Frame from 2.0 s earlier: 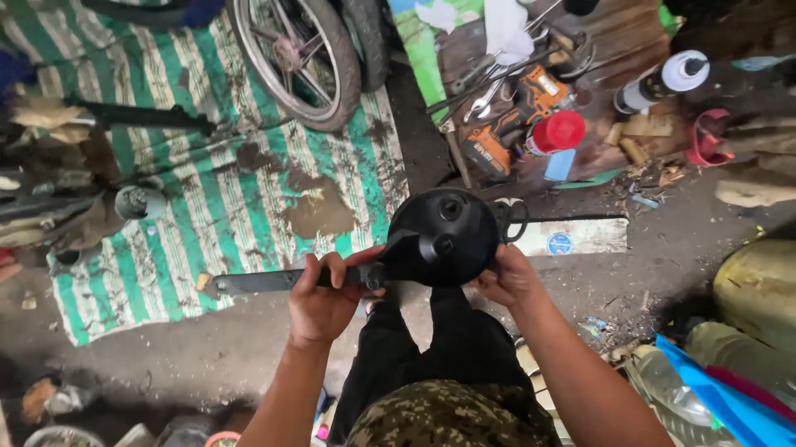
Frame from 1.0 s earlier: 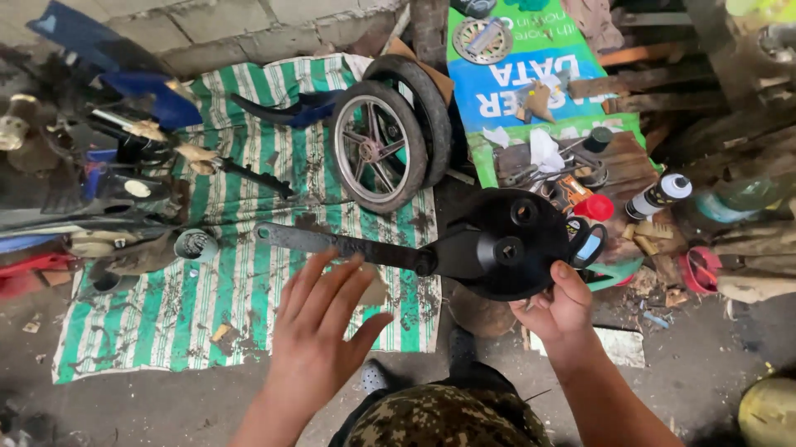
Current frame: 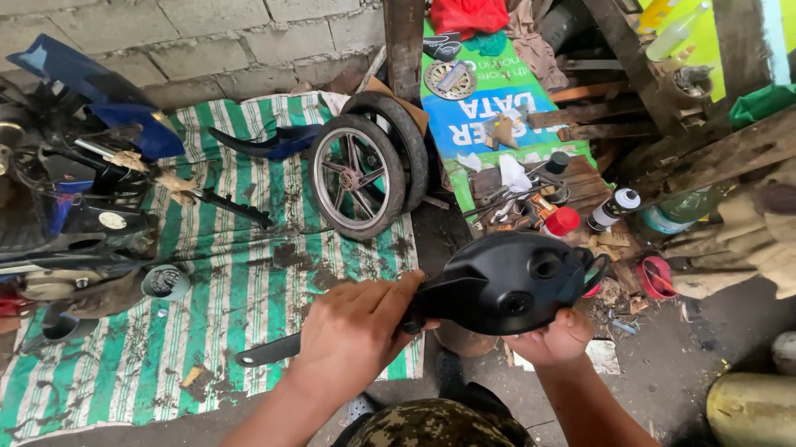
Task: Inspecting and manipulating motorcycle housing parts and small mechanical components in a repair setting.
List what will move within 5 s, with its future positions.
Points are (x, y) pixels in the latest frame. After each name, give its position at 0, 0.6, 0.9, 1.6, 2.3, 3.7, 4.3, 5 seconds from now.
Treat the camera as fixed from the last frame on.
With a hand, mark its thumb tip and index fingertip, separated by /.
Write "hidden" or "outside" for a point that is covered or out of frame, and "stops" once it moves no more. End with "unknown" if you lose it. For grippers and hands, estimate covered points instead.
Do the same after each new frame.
black round brake housing with metal arm: (510, 283) (498, 259) (497, 268) (506, 291) (450, 323) (431, 305) (429, 271) (465, 244)
black-handled scissors: (592, 273) (581, 248) (571, 262) (581, 283) (503, 302) hidden (490, 238) (566, 210)
left hand: (430, 324)/(417, 273) (431, 305)/(414, 253) (419, 313)/(414, 275) (438, 321)/(433, 301) (378, 386)/(360, 387) (416, 336)/(410, 321) (350, 312)/(382, 320) (379, 244)/(395, 253)
right hand: (553, 309)/(546, 315) (552, 282)/(526, 260) (548, 285)/(514, 256) (557, 306)/(523, 278) (490, 317)/(473, 313) (485, 311)/(471, 314) (461, 261)/(462, 276) (518, 241)/(514, 239)

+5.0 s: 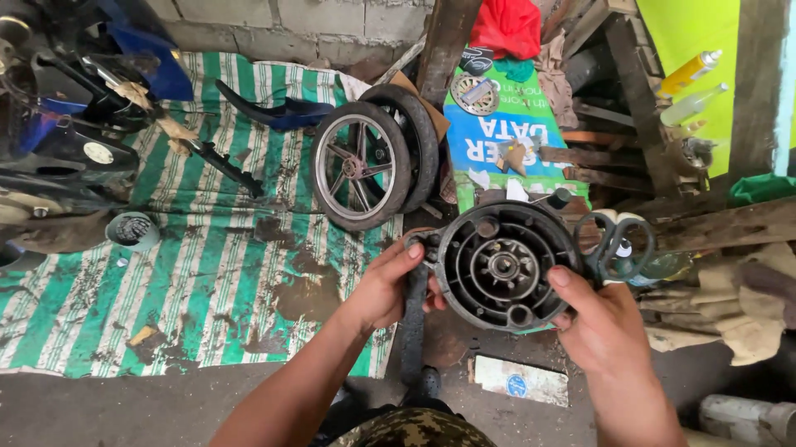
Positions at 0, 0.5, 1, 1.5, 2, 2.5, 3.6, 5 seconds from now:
black round brake housing with metal arm: (505, 266) (512, 258) (510, 262) (518, 266) (459, 285) (463, 285) (477, 203) (497, 192)
black-handled scissors: (609, 255) (619, 235) (607, 236) (610, 246) (541, 288) (611, 315) (513, 325) (521, 215)
left hand: (424, 248)/(432, 259) (432, 240)/(440, 258) (430, 241)/(441, 276) (434, 255)/(440, 264) (410, 271)/(414, 277) (424, 282)/(431, 288) (455, 199)/(453, 201) (482, 182)/(468, 178)
right hand: (555, 273)/(549, 270) (584, 252)/(575, 236) (578, 240)/(559, 273) (572, 257)/(552, 278) (524, 288)/(498, 295) (608, 325)/(576, 298) (508, 329)/(509, 335) (516, 216)/(519, 221)

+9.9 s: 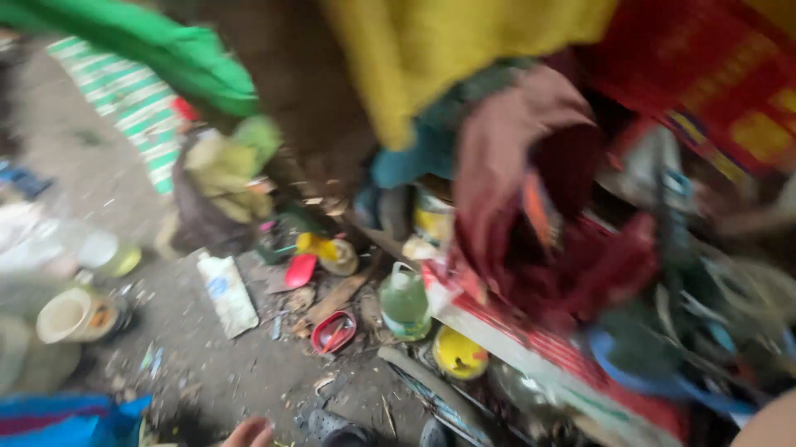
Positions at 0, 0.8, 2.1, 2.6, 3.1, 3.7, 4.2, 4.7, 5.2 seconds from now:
white grease jar: (515, 337) (83, 430) outside outside (17, 79) (49, 96) (63, 92) (130, 95) (154, 99)
blue jar lid: (520, 307) (129, 401) (54, 187) (166, 179) (165, 165) (168, 175) (192, 165) (195, 163) (189, 154)
white inner jar cover: hidden hidden outside outside (14, 78) (46, 93) (60, 88) (127, 94) (151, 99)
left hand: (285, 418)/(276, 407) (90, 440)/(82, 408) outside outside/(3, 115) (21, 57)/(49, 78) (56, 74)/(74, 98) (75, 72)/(94, 97) (143, 81)/(153, 98) (177, 95)/(178, 111)
right hand: (739, 208)/(735, 174) (47, 414)/(92, 391) (40, 154)/(47, 163) (163, 163)/(173, 178) (164, 154)/(177, 163) (169, 170)/(176, 182) (189, 166)/(193, 175) (190, 165)/(184, 179) (131, 89)/(172, 98)

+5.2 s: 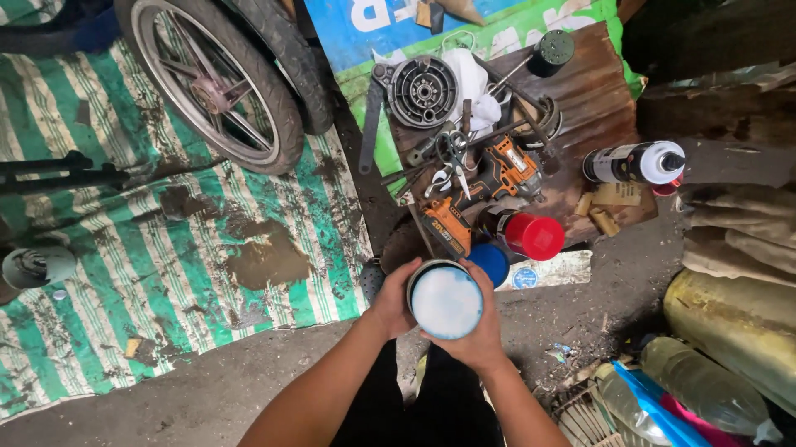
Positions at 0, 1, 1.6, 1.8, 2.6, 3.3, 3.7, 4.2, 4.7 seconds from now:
white grease jar: (442, 298) (458, 308) (491, 347) (524, 362) (529, 345) (499, 311) stops
white inner jar cover: (446, 303) (507, 292) (526, 322) (513, 305) (547, 281) (539, 266) stops
left hand: (419, 256)/(441, 262) (473, 363)/(456, 316) (436, 306)/(435, 307) (441, 291)/(440, 289) (464, 271)/(458, 259) (481, 294)/(481, 271) (493, 295)/(486, 268) (497, 294)/(485, 262) (500, 293)/(487, 262)
right hand: (421, 332)/(473, 264) (439, 343)/(490, 276) (472, 373)/(518, 321) (505, 387)/(555, 341) (524, 380)/(545, 317) (499, 344)/(509, 276) (494, 339)/(506, 272) stops

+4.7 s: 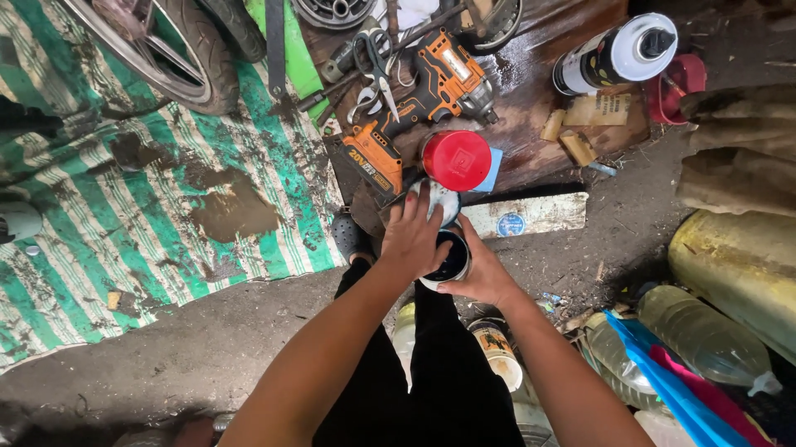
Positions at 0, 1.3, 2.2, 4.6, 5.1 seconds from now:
black round brake housing with metal arm: (333, 6) (333, 6) (333, 6) outside outside
white grease jar: (448, 260) (445, 265) (467, 296) (463, 156) (463, 156)
spray can with red cap: (454, 159) (454, 159) (507, 161) (583, 141) (583, 141)
left hand: (449, 243)/(437, 208) (457, 257)/(442, 213) (518, 187)/(497, 120) outside outside
right hand: (439, 293)/(462, 215) (440, 301)/(461, 222) (458, 323)/(501, 262) unknown

